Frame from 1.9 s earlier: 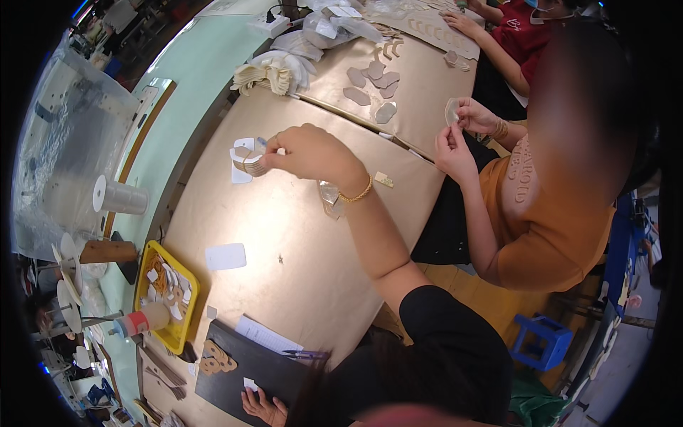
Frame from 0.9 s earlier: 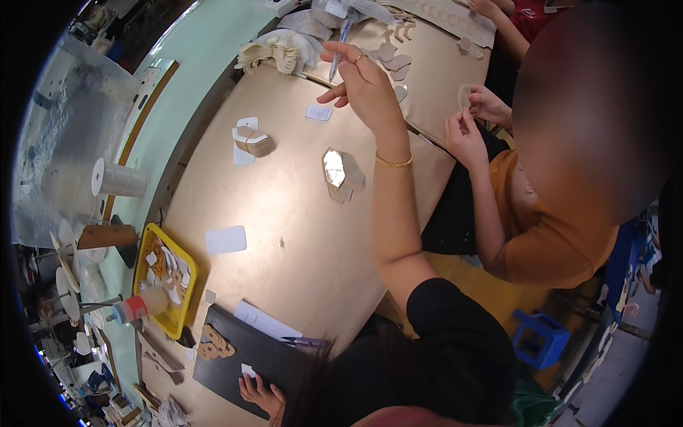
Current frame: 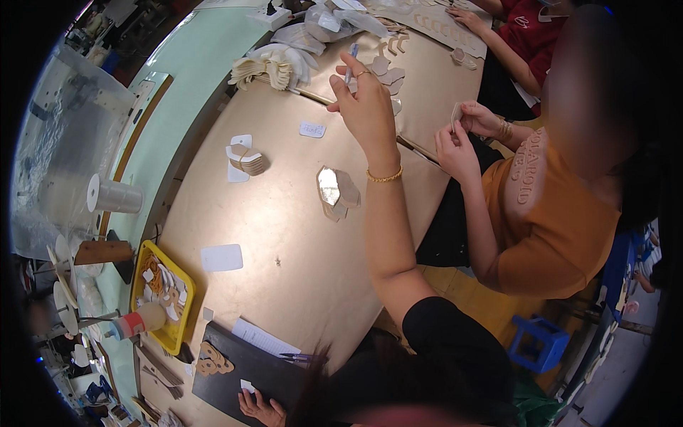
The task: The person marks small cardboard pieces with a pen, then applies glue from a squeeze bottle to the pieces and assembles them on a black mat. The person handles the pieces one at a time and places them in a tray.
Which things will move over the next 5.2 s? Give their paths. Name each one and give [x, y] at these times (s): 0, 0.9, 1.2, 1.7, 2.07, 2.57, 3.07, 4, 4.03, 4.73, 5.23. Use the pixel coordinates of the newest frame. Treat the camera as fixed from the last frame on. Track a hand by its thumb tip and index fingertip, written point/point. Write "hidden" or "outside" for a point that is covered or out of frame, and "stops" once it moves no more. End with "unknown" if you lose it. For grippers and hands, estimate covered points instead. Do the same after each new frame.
blue ballpoint pen: [351, 64] [349, 16] [341, 19] [322, 26] [300, 35] [228, 295] [232, 327] [225, 309] [227, 310] [235, 306] [252, 305]
left hand: [255, 393]/[250, 387] [264, 391]/[252, 382] [271, 393]/[255, 382] [265, 392]/[252, 385] [268, 394]/[253, 386] [271, 392]/[256, 384] [275, 393]/[260, 385] unknown
right hand: [333, 78]/[344, 58] [339, 25]/[349, 12] [338, 19]/[347, 6] [337, 23]/[346, 12] [281, 35]/[277, 46] [221, 288]/[233, 288] [234, 332]/[242, 320] [237, 331]/[227, 308] [236, 330]/[225, 307] [242, 304]/[226, 304] [223, 313]/[225, 304]

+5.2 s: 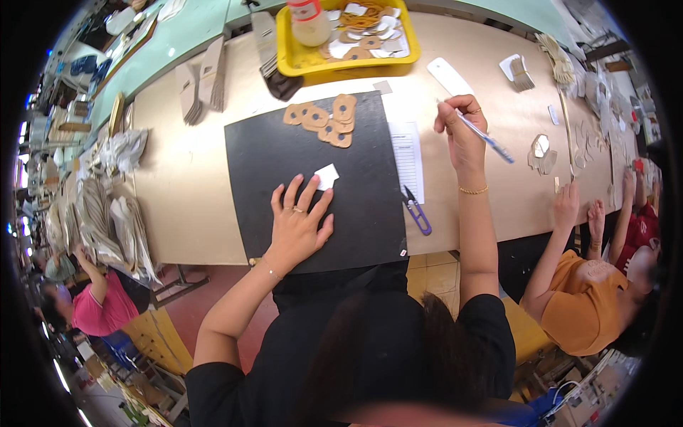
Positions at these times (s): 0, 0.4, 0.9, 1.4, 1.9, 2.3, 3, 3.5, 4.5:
blue ballpoint pen: [477, 131] [365, 155] [367, 161] [367, 159] [375, 156] [371, 154] [375, 152] [383, 197] [376, 221]
right hand: [439, 104]/[443, 103] [316, 173]/[345, 169] [329, 164]/[350, 171] [330, 163]/[350, 170] [336, 158]/[354, 166] [335, 159]/[353, 166] [337, 158]/[355, 165] [337, 163]/[337, 153] [343, 189]/[336, 183]

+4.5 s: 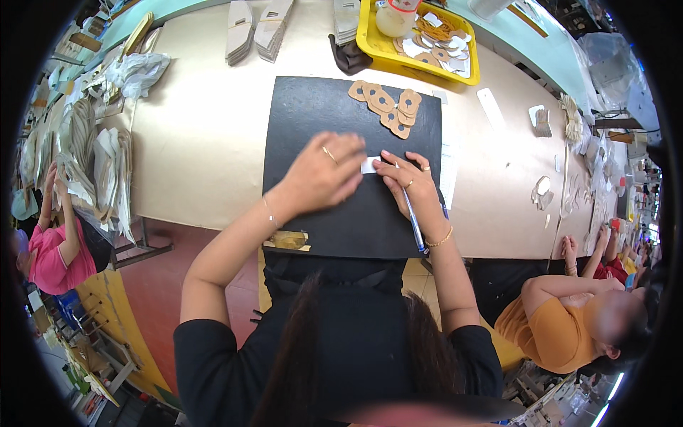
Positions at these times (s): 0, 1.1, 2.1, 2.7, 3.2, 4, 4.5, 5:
blue ballpoint pen: [412, 216] [427, 151] [436, 149] [433, 151] [434, 149] [427, 156] stops
left hand: [355, 172]/[359, 151] [372, 200]/[379, 179] [373, 201]/[379, 180] unknown
right hand: [385, 177]/[382, 169] [378, 149]/[402, 162] [393, 139]/[409, 155] [389, 143]/[409, 158] [388, 139]/[407, 157] [385, 142]/[403, 159] [381, 147]/[400, 161] [382, 149]/[400, 161]

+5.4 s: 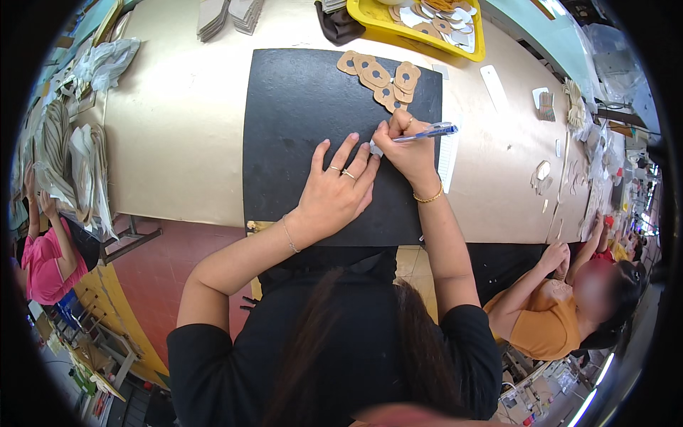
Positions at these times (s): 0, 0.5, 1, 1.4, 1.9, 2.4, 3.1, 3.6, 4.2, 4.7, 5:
blue ballpoint pen: [422, 135] [435, 129] [436, 135] [427, 128] [426, 128] [425, 128] [425, 136] [420, 135] [424, 133] stops

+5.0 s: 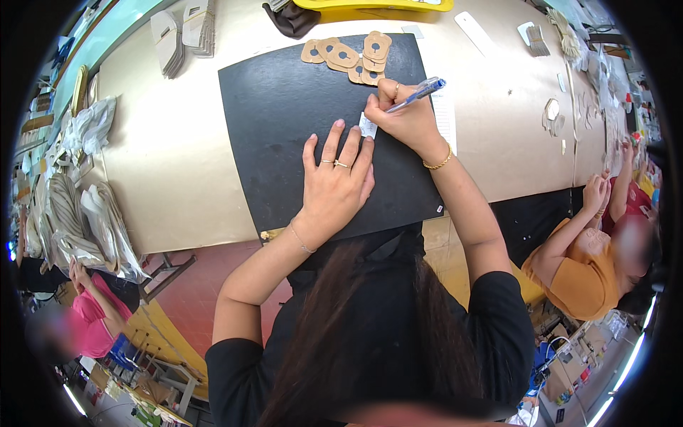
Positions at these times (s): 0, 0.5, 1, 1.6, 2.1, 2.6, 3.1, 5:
blue ballpoint pen: [413, 98] [448, 89] [444, 90] [419, 58] [408, 58] hidden hidden outside
small white paper slip: [368, 125] [369, 124] [362, 122] [268, 42] [274, 43] [277, 39] [267, 41] [265, 48]
left hand: [365, 169]/[369, 143] [370, 157]/[369, 128] [366, 129]/[356, 111] [279, 40]/[269, 31] [279, 41]/[271, 34] [283, 40]/[274, 30] [274, 42]/[264, 30] [238, 7]/outside
right hand: [369, 101]/[393, 109] [403, 74]/[425, 95] [402, 71]/[422, 93] [412, 59]/[401, 42] [400, 53]/[388, 44] outside [321, 144]/[321, 138] [310, 155]/[309, 150]

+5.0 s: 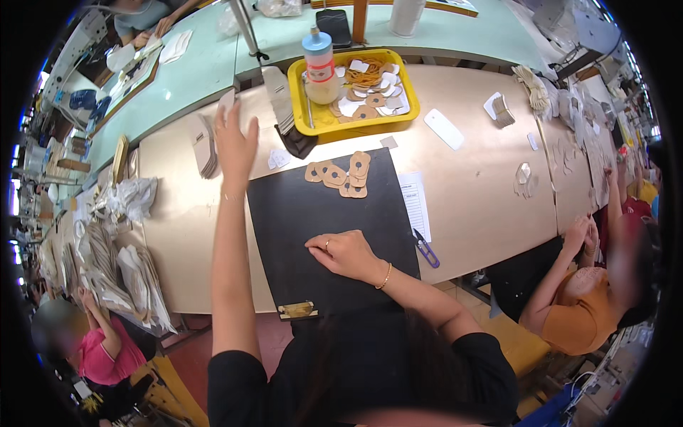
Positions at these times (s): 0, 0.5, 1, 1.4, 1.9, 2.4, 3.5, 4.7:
pile of brown cardboard pieces: [343, 174] [355, 176] [359, 170] stops
brown cardboard piece with hole: [375, 100] [375, 100] [359, 91] [372, 95] [325, 176] [319, 172] [323, 169] [322, 164]
brown cardboard piece with hole: hidden hidden hidden hidden [378, 99] [319, 168] [323, 166] [326, 161]
left hand: [257, 122]/[240, 105] [369, 201]/[360, 164] [370, 196]/[366, 159] [350, 172]/[326, 140] [317, 155]/[334, 146] [310, 149]/[325, 150] [311, 152]/[328, 143] [313, 146]/[332, 138]
right hand: [314, 247]/[314, 243] [388, 125]/[387, 118] [369, 114]/[374, 106] [365, 100]/[371, 95] [378, 102]/[385, 97] [377, 92]/[382, 87] [361, 94]/[361, 91] [358, 113]/[352, 95]

